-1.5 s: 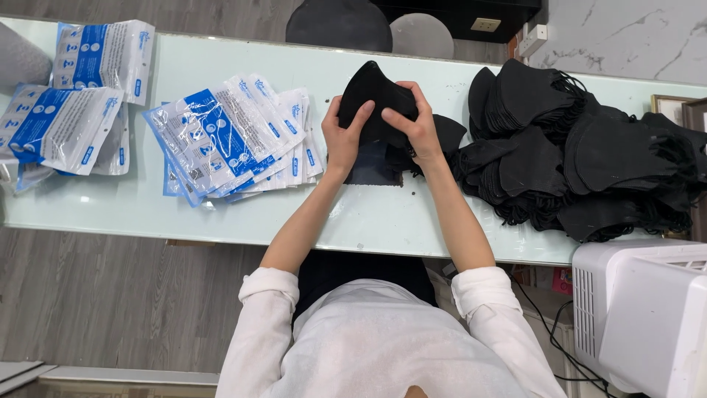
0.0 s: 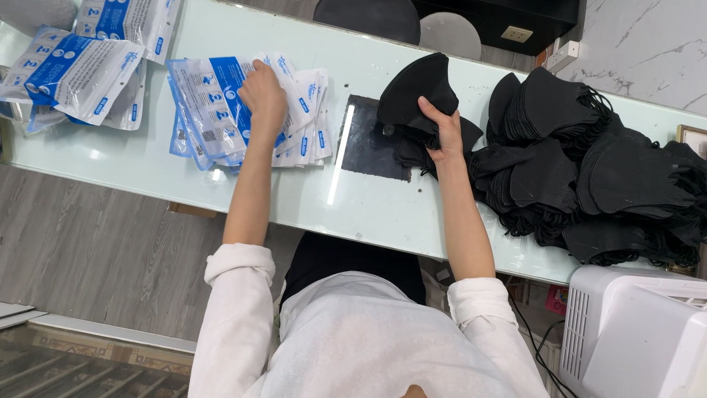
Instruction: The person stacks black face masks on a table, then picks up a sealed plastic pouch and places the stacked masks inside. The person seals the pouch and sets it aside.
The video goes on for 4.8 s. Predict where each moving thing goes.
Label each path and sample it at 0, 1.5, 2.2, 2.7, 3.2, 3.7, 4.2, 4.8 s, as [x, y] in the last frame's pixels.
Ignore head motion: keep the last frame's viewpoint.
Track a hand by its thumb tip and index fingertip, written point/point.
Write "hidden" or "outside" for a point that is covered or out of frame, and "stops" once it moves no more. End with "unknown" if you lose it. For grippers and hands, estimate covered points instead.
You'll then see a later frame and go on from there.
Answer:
stack of black face masks: [418, 93] [439, 84] [431, 95] [424, 108] [413, 107] [399, 105] [384, 102] hidden
blue and white plastic pouch: [229, 102] [371, 80] [378, 76] [379, 90] [407, 96] [400, 116] [377, 114] [373, 112]
left hand: [265, 87]/[261, 71] [405, 74]/[401, 81] [408, 87]/[416, 92] [407, 90]/[423, 75] [439, 117]/[456, 99] [400, 129]/[391, 80] [338, 99]/[357, 93] [342, 87]/[358, 86]
right hand: [419, 99]/[423, 86] [437, 90]/[451, 81] [411, 108]/[425, 115] [412, 123]/[419, 123] [422, 103]/[427, 108] [405, 122]/[406, 128] [391, 132]/[380, 100] [399, 101]/[397, 102]

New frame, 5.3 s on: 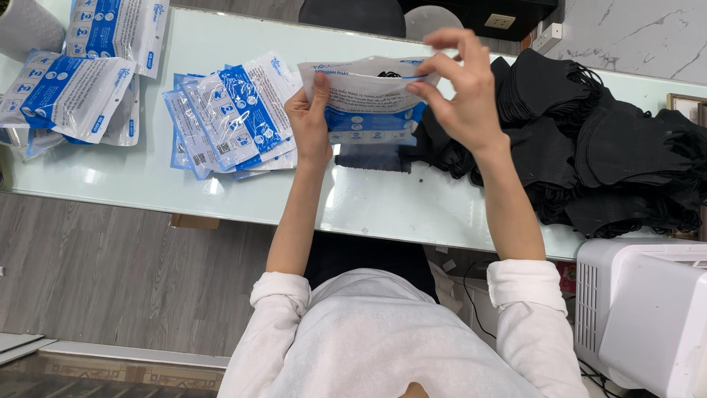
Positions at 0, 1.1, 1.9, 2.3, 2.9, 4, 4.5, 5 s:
blue and white plastic pouch: [368, 105] [400, 125] [395, 129] [397, 130] [402, 128] [399, 135] [392, 130] [389, 129]
left hand: [322, 79]/[338, 83] [378, 95]/[377, 93] [379, 96]/[381, 101] [387, 96]/[383, 97] [393, 101]/[391, 101] [407, 111]/[406, 108] [377, 99]/[382, 103] [353, 92]/[367, 103]
right hand: [407, 81]/[419, 77] [455, 91]/[453, 93] [406, 122]/[411, 123] [422, 110]/[427, 115] [435, 95]/[440, 93] [413, 102]/[418, 109] [421, 107]/[427, 116] [427, 123]/[438, 138]

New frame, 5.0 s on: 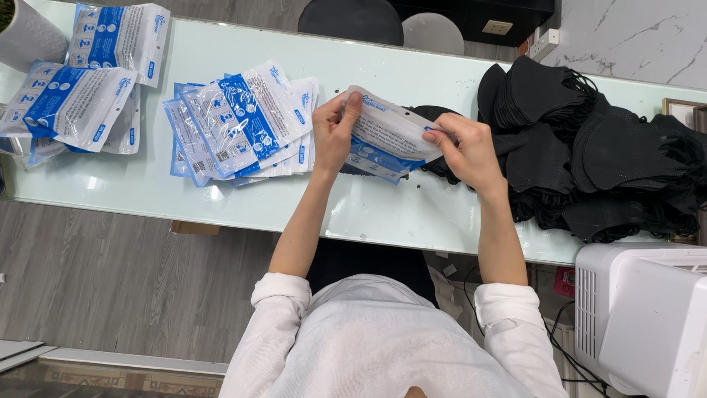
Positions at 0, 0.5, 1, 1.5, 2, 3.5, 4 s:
blue and white plastic pouch: [387, 135] [400, 94] [401, 91] [203, 38] [116, 44] [94, 43] [94, 43]
single black face mask: [434, 116] [434, 116] [434, 116] [434, 116] [434, 116] [442, 102] [396, 100]
left hand: [352, 98]/[366, 109] [393, 117]/[353, 70] [406, 147]/[387, 111] [193, 42]/[192, 5] [113, 72]/[111, 28] [384, 104]/[397, 76] [393, 101]/[401, 126]
right hand: [425, 129]/[436, 144] [438, 116]/[435, 130] [394, 130]/[399, 135] [433, 148]/[428, 144] [456, 178]/[451, 173] [464, 98]/[463, 88] [420, 91]/[417, 81]

